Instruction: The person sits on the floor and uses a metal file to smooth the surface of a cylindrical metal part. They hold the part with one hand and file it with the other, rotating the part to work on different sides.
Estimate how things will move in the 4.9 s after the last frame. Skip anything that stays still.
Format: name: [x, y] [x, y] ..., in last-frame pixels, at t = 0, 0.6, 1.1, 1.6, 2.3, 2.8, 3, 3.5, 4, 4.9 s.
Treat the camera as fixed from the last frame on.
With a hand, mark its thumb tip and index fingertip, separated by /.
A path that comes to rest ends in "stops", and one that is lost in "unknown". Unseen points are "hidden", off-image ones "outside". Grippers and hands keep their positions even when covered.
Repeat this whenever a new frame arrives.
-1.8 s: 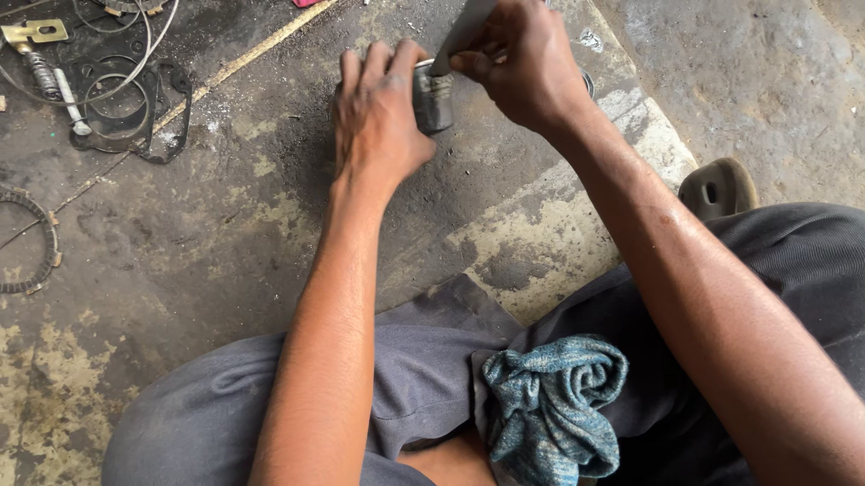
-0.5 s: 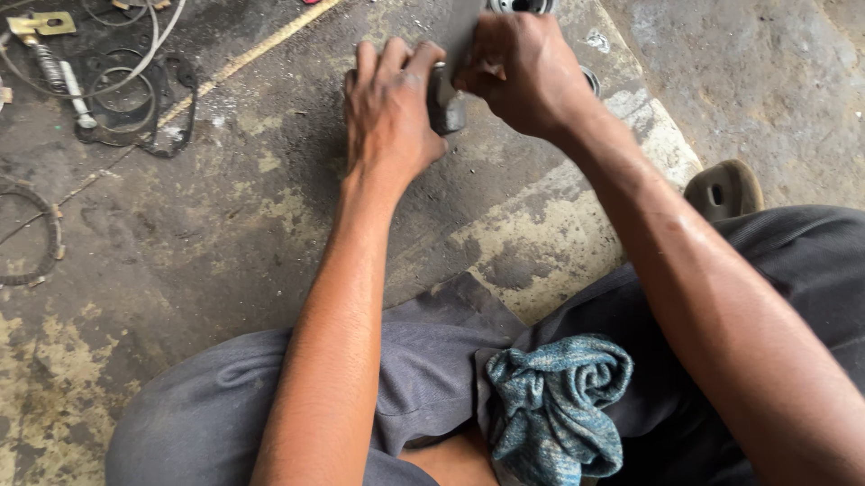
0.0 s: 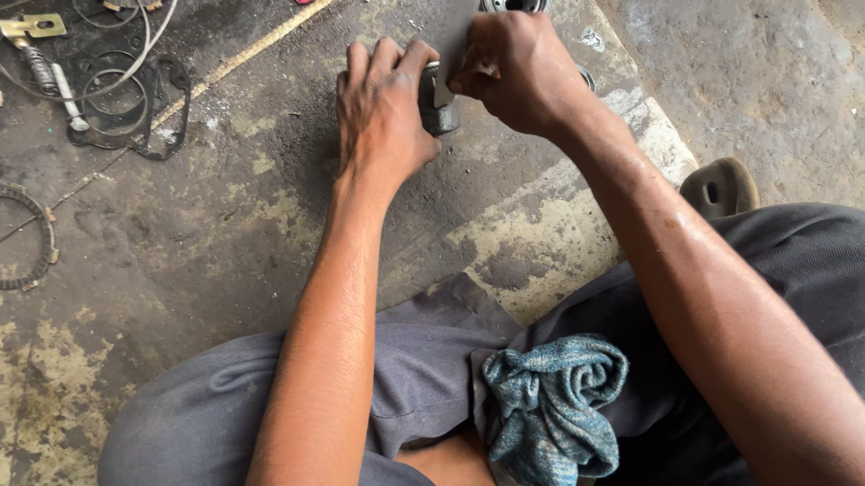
flat metal file blade: [458, 32] [457, 15] [454, 27] [458, 29] [449, 33] [454, 27] [450, 30] [445, 38] [448, 36] [454, 35]
right hand: [456, 75]/[460, 64] [462, 46]/[464, 43] [454, 69]/[460, 57] [462, 79]/[463, 64] [453, 88]/[455, 72] [454, 64]/[453, 51] [452, 72]/[452, 59] [454, 91]/[452, 76] stops

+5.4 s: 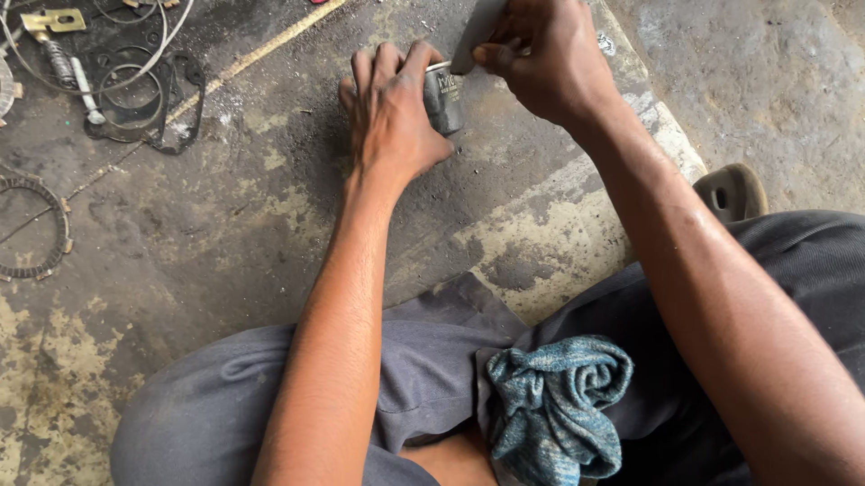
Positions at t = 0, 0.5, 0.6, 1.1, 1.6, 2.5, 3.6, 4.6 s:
flat metal file blade: [481, 19] [474, 27] [480, 20] [518, 21] [538, 27] [472, 19] [467, 31] [468, 25]
left hand: [449, 136]/[431, 60] [444, 140]/[439, 65] [440, 140]/[436, 63] [440, 132]/[436, 64] [431, 132]/[434, 65] [442, 147]/[430, 56] stops
right hand: [478, 51]/[478, 39] [470, 74]/[474, 64] [470, 51]/[470, 46] [477, 66]/[485, 68] [479, 64]/[480, 72] [467, 49]/[477, 49] [459, 82]/[463, 73] [461, 72]/[455, 63]

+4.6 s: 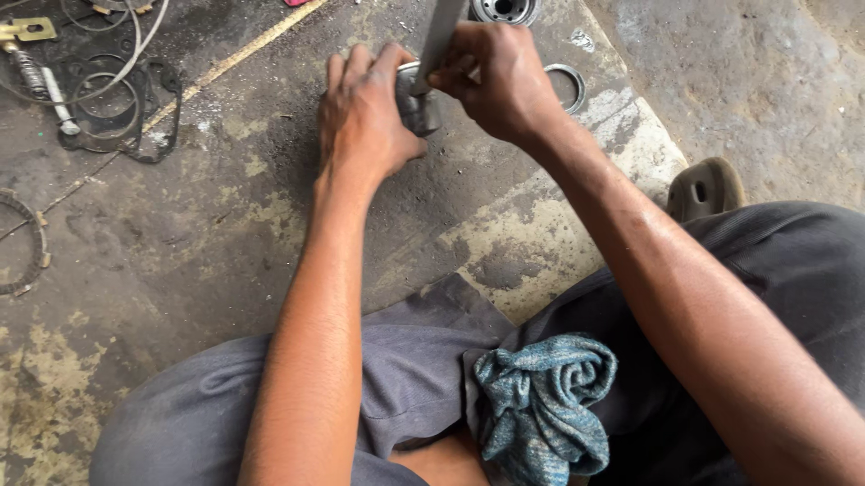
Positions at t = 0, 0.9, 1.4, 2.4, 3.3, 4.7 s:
flat metal file blade: [443, 23] [444, 35] [445, 35] [443, 31] [473, 15] [467, 24]
right hand: [438, 70]/[432, 62] [439, 101]/[445, 88] [435, 93]/[439, 85] [439, 80]/[439, 79] [440, 67]/[454, 58] [446, 78]/[452, 69]

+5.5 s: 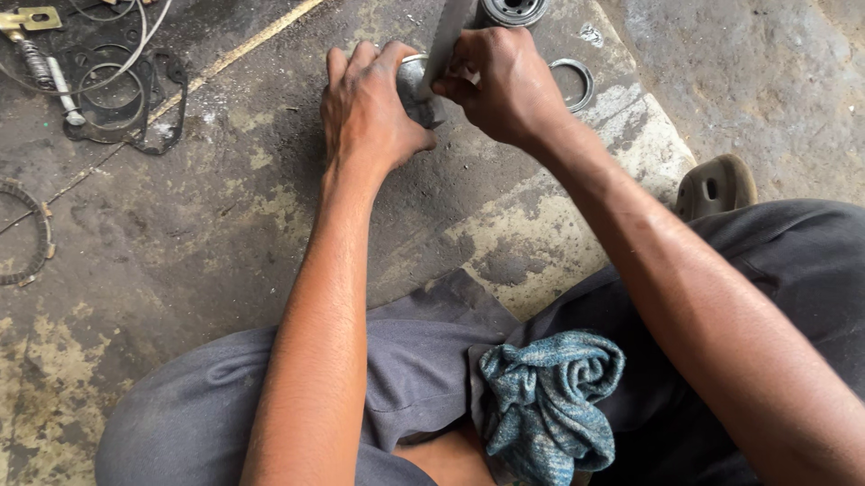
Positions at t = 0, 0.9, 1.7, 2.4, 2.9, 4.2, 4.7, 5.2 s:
flat metal file blade: [451, 24] [439, 29] [444, 35] [444, 32] [444, 31] [493, 3] [519, 13] [523, 18]
left hand: [425, 138]/[410, 59] [422, 137]/[406, 56] [425, 138]/[405, 56] [424, 140]/[403, 56] [425, 135]/[397, 55] [412, 126]/[400, 57] stops
right hand: [441, 80]/[446, 69] [444, 86]/[448, 76] [447, 88]/[450, 77] [445, 84]/[450, 74] [444, 80]/[449, 68] [479, 23]/[483, 16] [479, 43]/[489, 37] [478, 43]/[493, 47]

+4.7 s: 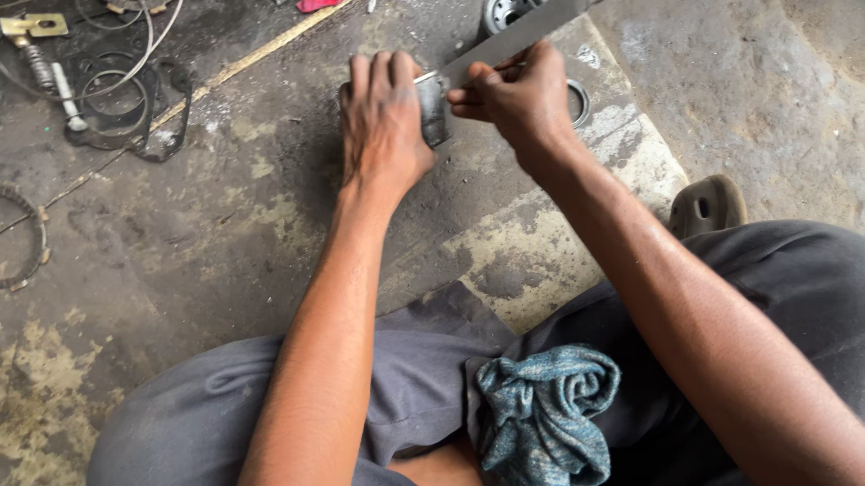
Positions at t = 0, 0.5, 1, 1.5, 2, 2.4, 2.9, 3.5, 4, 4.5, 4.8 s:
flat metal file blade: [522, 34] [526, 39] [514, 39] [482, 15] [465, 31] [465, 21] [465, 25] [472, 25] [466, 33] [471, 35] [470, 40]
right hand: [483, 61]/[492, 55] [482, 61]/[496, 65] [467, 66]/[472, 71] [464, 50]/[470, 49] [455, 67]/[466, 71] [458, 56]/[467, 62] [459, 64]/[459, 66] [460, 62]/[462, 55] [460, 77]/[463, 74] [465, 77]/[467, 77] [468, 84]/[467, 81]

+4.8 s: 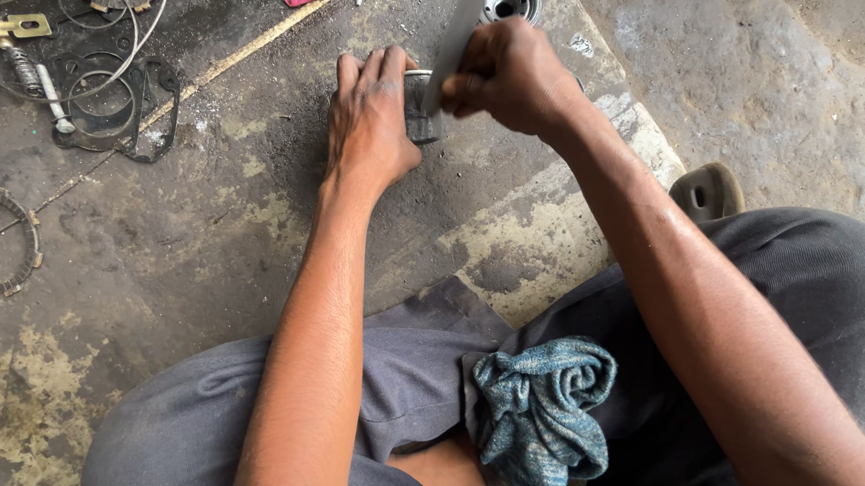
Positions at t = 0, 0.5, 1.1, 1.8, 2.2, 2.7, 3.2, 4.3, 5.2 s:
flat metal file blade: [457, 34] [463, 24] [452, 31] [455, 44] [462, 39] [485, 29] [487, 28] [512, 47] [470, 16]
left hand: [405, 145]/[405, 68] [412, 143]/[406, 67] [413, 145]/[406, 67] [413, 143]/[400, 68] [420, 130]/[407, 64] [416, 129]/[413, 66] [417, 131]/[405, 68] [411, 122]/[410, 70] [409, 131]/[413, 65]
right hand: [456, 79]/[455, 76] [454, 54]/[455, 53] [452, 68]/[454, 65] [456, 75]/[458, 73] [459, 73]/[457, 64] [464, 53]/[469, 52] [440, 65]/[445, 69] [469, 67]/[458, 74] [450, 51]/[452, 44]

